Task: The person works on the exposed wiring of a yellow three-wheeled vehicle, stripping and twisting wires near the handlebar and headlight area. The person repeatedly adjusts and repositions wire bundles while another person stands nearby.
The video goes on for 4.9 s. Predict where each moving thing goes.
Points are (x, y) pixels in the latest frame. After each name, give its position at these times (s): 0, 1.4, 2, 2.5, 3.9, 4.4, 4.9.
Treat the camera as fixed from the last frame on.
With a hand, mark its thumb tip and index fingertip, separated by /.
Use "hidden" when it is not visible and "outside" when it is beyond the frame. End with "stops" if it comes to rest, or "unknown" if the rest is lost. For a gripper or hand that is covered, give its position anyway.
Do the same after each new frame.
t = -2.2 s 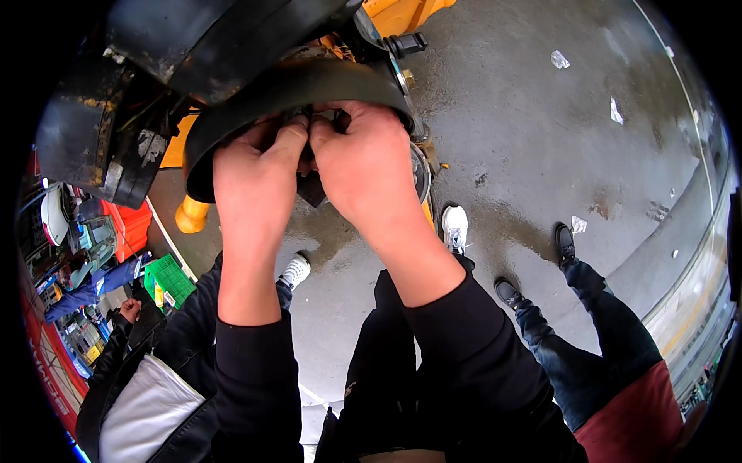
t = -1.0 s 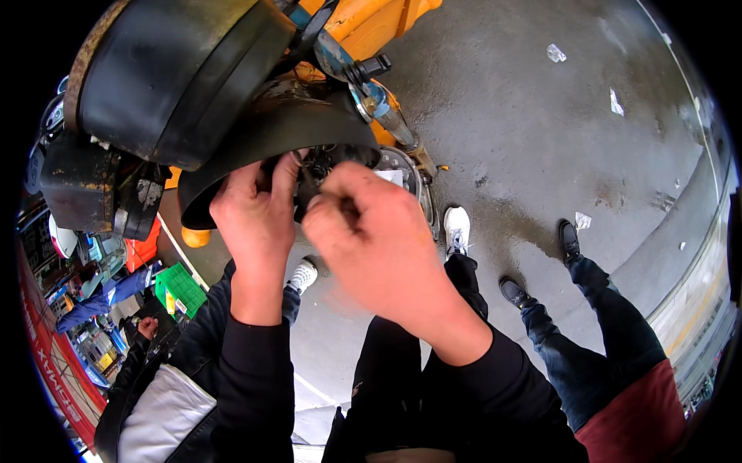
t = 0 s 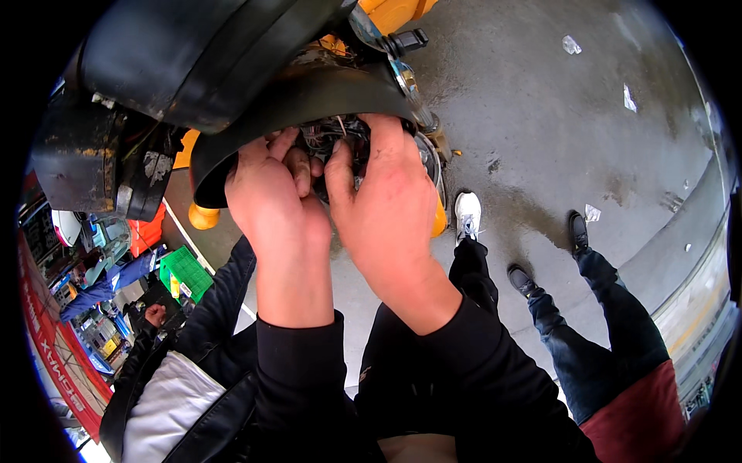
bundle of coloured wires: (325, 135) (314, 116) (324, 111) (316, 129) (304, 127) (304, 121) (314, 130)
strip of black electrical tape: hidden hidden hidden hidden (312, 118) (308, 115) (347, 275)
left hand: (260, 123)/(282, 115) (313, 125)/(290, 110) (314, 103)/(301, 89) (305, 107)/(312, 104) (301, 141)/(312, 125) (296, 135)/(294, 122) (305, 140)/(286, 121)
right hand: (348, 148)/(362, 121) (330, 142)/(309, 131) (330, 124)/(327, 127) (331, 135)/(329, 135) (324, 127)/(325, 119) (325, 126)/(328, 123) (404, 302)/(403, 294)

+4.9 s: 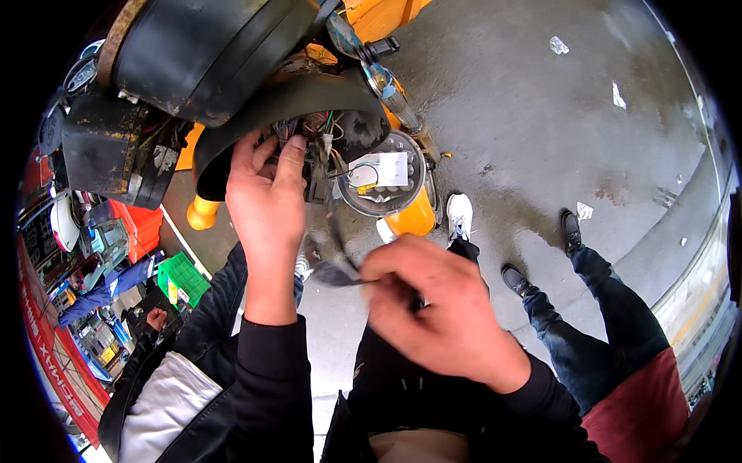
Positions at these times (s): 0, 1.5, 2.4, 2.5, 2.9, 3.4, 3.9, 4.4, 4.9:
bundle of coloured wires: (304, 130) (306, 128) (307, 112) (308, 110) (304, 133) (318, 138) (316, 127) (327, 133) (317, 130)
strip of black electrical tape: (336, 266) (510, 172) stops
left hand: (296, 138)/(278, 122) (282, 120)/(288, 126) (287, 117)/(277, 118) (288, 115)/(278, 117) (283, 122)/(285, 124) (288, 123)/(286, 118) (295, 121)/(299, 120) (305, 118)/(307, 117) (301, 115)/(296, 112)
right hand: (386, 283)/(384, 274) (311, 106)/(311, 117) (310, 118)/(306, 127) (310, 116)/(306, 123) (301, 99)/(313, 106) (311, 102)/(312, 103) (326, 121)/(321, 109) (328, 118)/(330, 114) (320, 111)/(322, 106)

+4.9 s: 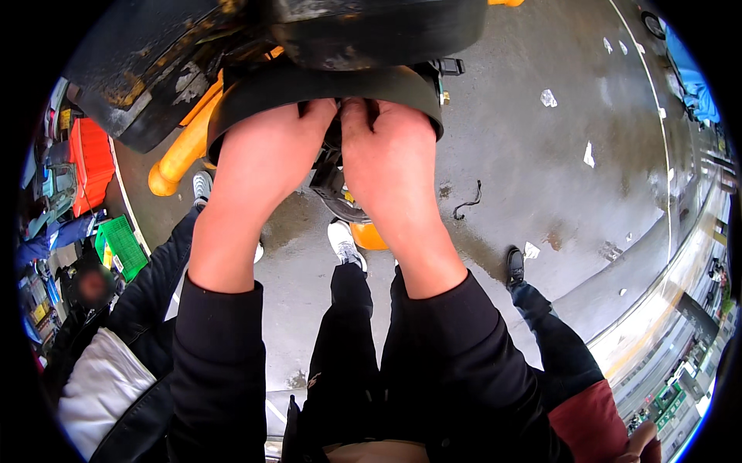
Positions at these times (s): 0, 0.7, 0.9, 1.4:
bundle of coloured wires: (337, 118) (319, 107) stops
left hand: (329, 97)/(317, 92) (305, 83)/(297, 67) (313, 73)/(297, 65) (300, 79)/(300, 73)
right hand: (351, 99)/(350, 95) (334, 117)/(333, 93) (330, 127)/(333, 102) (345, 122)/(347, 91)

